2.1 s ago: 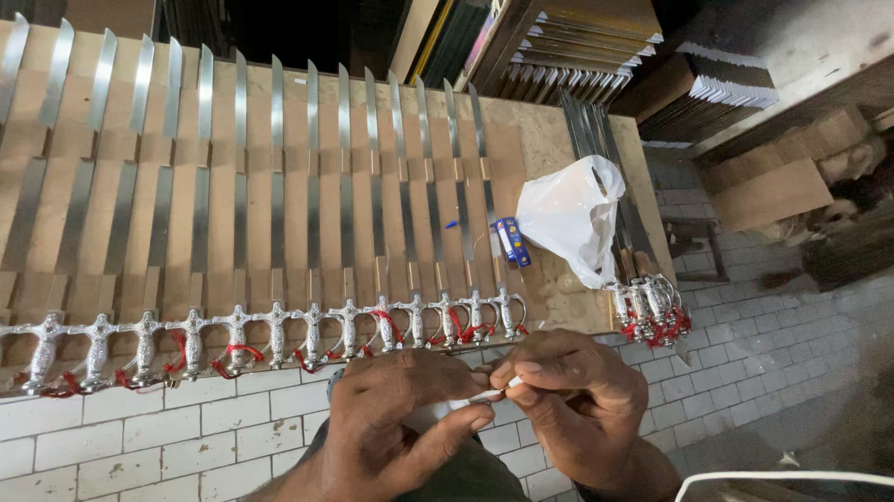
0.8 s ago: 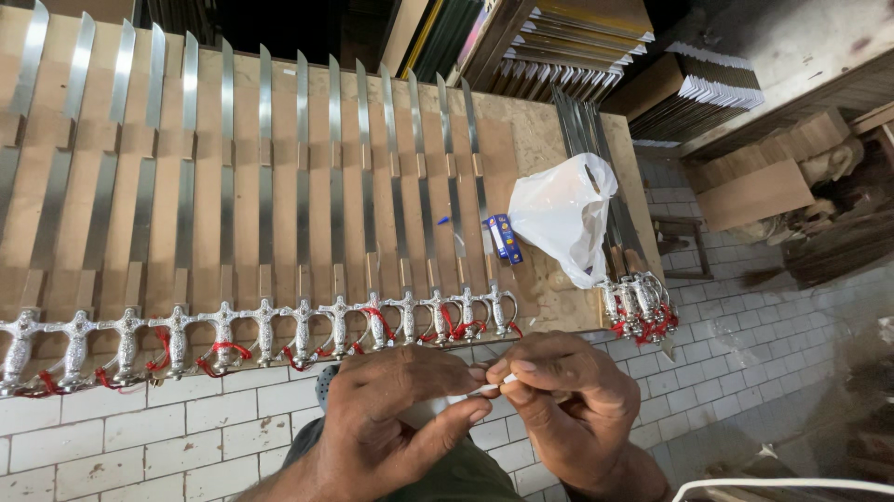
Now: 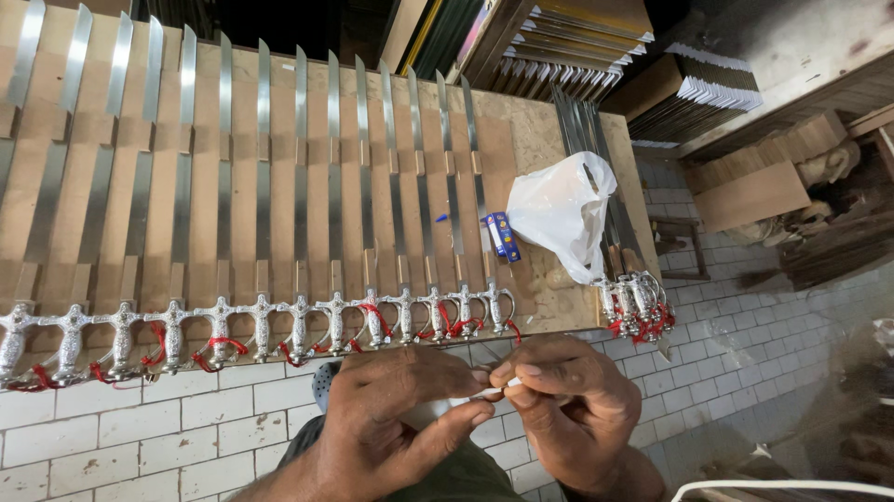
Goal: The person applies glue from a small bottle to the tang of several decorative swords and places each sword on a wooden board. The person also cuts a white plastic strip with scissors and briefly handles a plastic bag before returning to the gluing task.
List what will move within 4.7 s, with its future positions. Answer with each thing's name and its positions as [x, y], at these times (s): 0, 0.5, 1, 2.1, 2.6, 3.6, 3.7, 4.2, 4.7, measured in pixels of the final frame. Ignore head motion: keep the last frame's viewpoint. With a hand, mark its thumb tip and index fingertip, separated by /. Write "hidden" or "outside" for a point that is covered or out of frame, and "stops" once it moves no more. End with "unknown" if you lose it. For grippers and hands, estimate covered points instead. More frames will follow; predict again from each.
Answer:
small white glue bottle: [429, 411] [432, 413] [434, 423] [443, 405] [436, 406] [427, 389] [405, 384] [369, 424] [379, 440]
tiny white-headed pin: [514, 382] [516, 383] [511, 404] [499, 388] [492, 393] hidden hidden hidden hidden
left hand: [480, 417]/[469, 384] [482, 417]/[471, 387] [489, 438]/[477, 403] [494, 414]/[471, 381] [473, 414]/[469, 392] [453, 395]/[452, 384] [436, 385]/[432, 376] [374, 428]/[360, 407] [388, 450]/[364, 424]
right hand: [519, 389]/[527, 370] [516, 391]/[522, 374] [509, 411]/[520, 396] [505, 394]/[507, 381] [488, 398]/[499, 375] [506, 375]/[515, 352] [531, 329]/[535, 309] [483, 213]/[481, 211] [420, 224]/[416, 222]

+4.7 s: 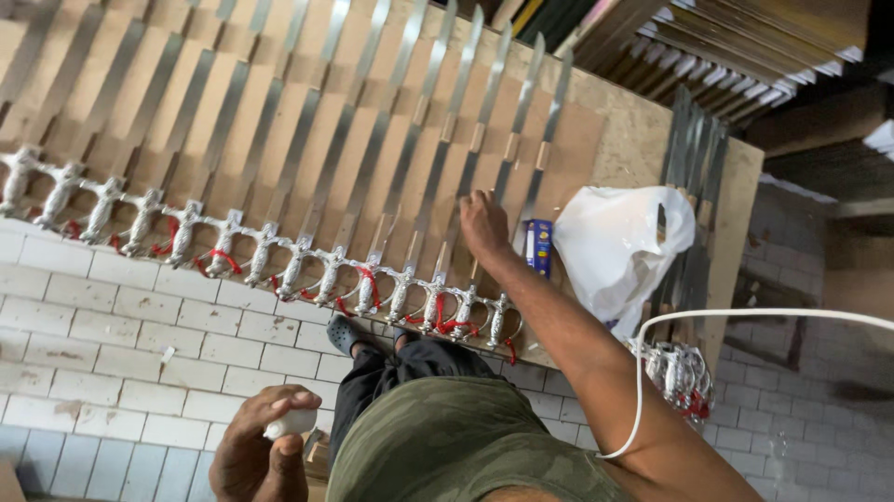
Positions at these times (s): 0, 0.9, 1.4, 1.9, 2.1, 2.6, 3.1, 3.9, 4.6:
small white glue bottle: [289, 424] [287, 399] [247, 393] [120, 412] [89, 402] [44, 435] outside outside outside
left hand: [292, 439]/[283, 402] [308, 400]/[297, 372] [269, 390]/[258, 368] [149, 413]/[142, 387] [121, 403]/[119, 378] [76, 434]/[79, 389] outside outside outside
right hand: [459, 204]/[456, 200] [393, 237]/[393, 231] [357, 272]/[353, 259] [341, 288]/[341, 281] [346, 280]/[343, 283] [284, 283]/[281, 272] outside outside unknown

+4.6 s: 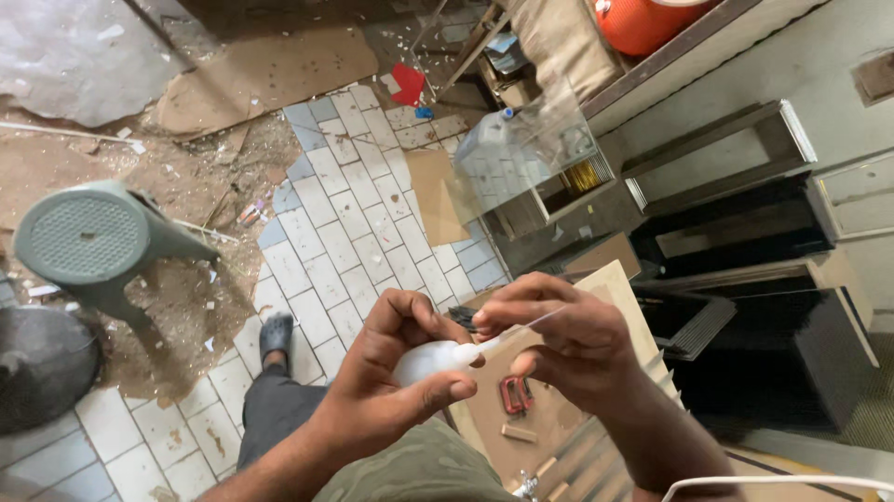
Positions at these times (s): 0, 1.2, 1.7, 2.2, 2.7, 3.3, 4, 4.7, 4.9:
small white glue bottle: [432, 363] outside outside outside outside outside outside outside outside
thin translucent nozzle tip: [514, 330] outside outside outside outside outside outside hidden hidden
left hand: [460, 387]/[435, 327] outside outside outside outside outside outside outside outside
right hand: [511, 365]/[492, 310] outside outside outside outside outside outside outside outside

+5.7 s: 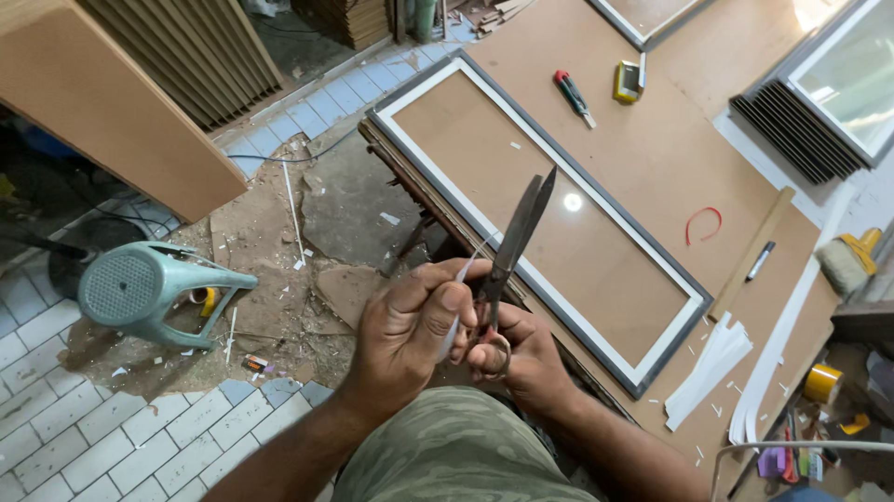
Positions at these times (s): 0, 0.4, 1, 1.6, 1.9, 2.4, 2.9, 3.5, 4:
small white glue bottle: [447, 332] [327, 322] [323, 332] [332, 338] [391, 349] [609, 370] [676, 408] [691, 416] [677, 414]
scissors with orange handles: [501, 272] [508, 339] [496, 341] [530, 333] [619, 329] [668, 441] [696, 446] [702, 433] [702, 433]
thin translucent nozzle tip: [469, 264] [394, 269] [392, 283] [377, 293] [410, 282] [606, 336] [676, 379] [681, 387] [664, 385]
left hand: [460, 296]/[485, 273] [369, 304]/[396, 268] [373, 316]/[393, 283] [367, 323]/[395, 296] [396, 309]/[426, 301] [612, 357]/[618, 349] [678, 395]/[681, 390] [623, 398]/[611, 386] [527, 396]/[514, 389]
right hand: [474, 356]/[466, 335] [501, 422]/[527, 373] [477, 417]/[536, 379] [508, 390]/[556, 373] [589, 359]/[607, 382] [648, 455]/[661, 470] [697, 460]/[704, 467] [687, 408]/[692, 408] [672, 407]/[678, 409]

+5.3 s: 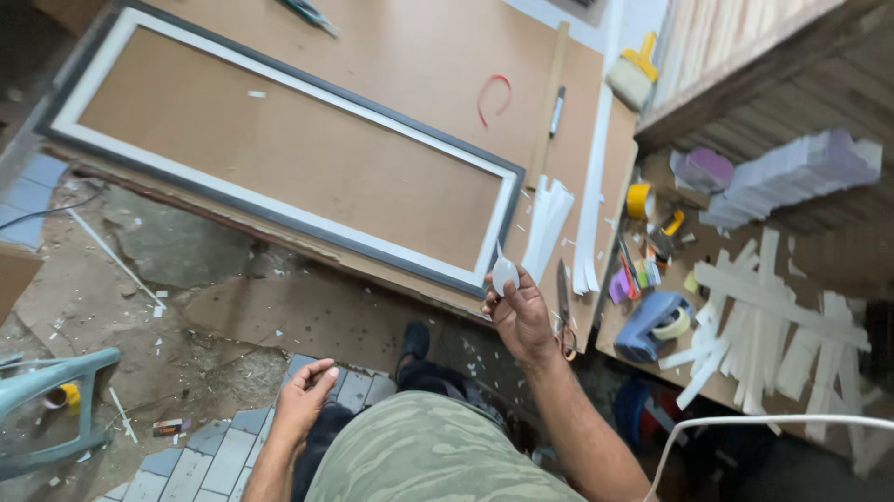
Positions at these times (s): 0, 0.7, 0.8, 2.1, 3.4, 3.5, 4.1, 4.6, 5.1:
small white glue bottle: [504, 276] outside outside hidden hidden hidden hidden hidden hidden
thin translucent nozzle tip: [499, 248] outside outside hidden hidden hidden hidden hidden hidden
left hand: [341, 361]/[339, 350] outside outside outside unknown
right hand: [510, 281]/[502, 266] outside outside unknown

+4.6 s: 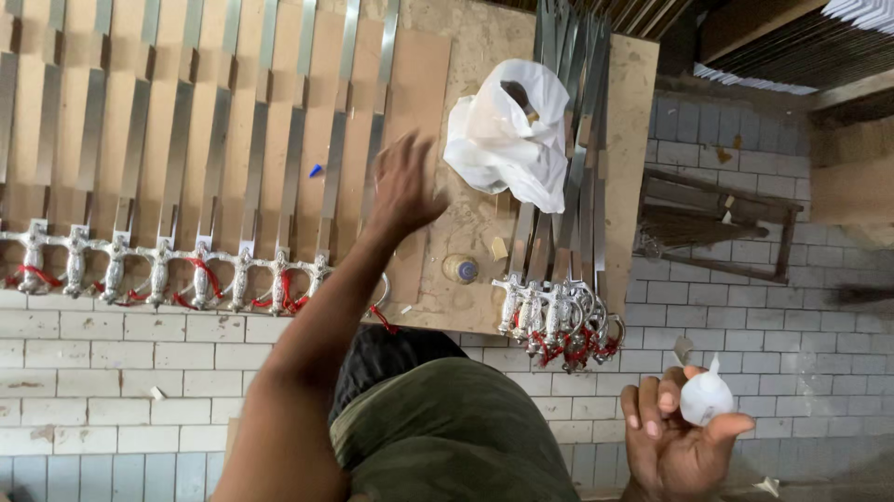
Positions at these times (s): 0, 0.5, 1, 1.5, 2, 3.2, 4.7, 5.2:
small white glue bottle: [705, 397] [691, 394] [674, 411] [616, 385] [488, 373] outside [273, 473] [271, 471]
small blue glue box: [424, 218] [451, 215] [503, 228] stops
sword with silver hilt and red tassel: [374, 146] [374, 146] [374, 146] [366, 169] [303, 209] [125, 308] [215, 326] [215, 344]
thin translucent nozzle tip: [715, 364] [698, 358] [672, 376] [607, 354] [466, 341] [200, 462] [217, 442] [222, 433]
left hand: [447, 192]/[431, 132] [458, 250]/[444, 180] [379, 262]/[353, 246] [366, 268]/[370, 245] [299, 359]/[313, 334] [147, 496]/[172, 448] [182, 382]/[249, 397] [192, 395]/[260, 411]
right hand: [754, 426]/[687, 377] [739, 420]/[672, 376] [719, 440]/[653, 396] [647, 406]/[602, 360] [492, 398]/[482, 339] outside/[263, 467] [247, 499]/[285, 438] [259, 476]/[278, 430]

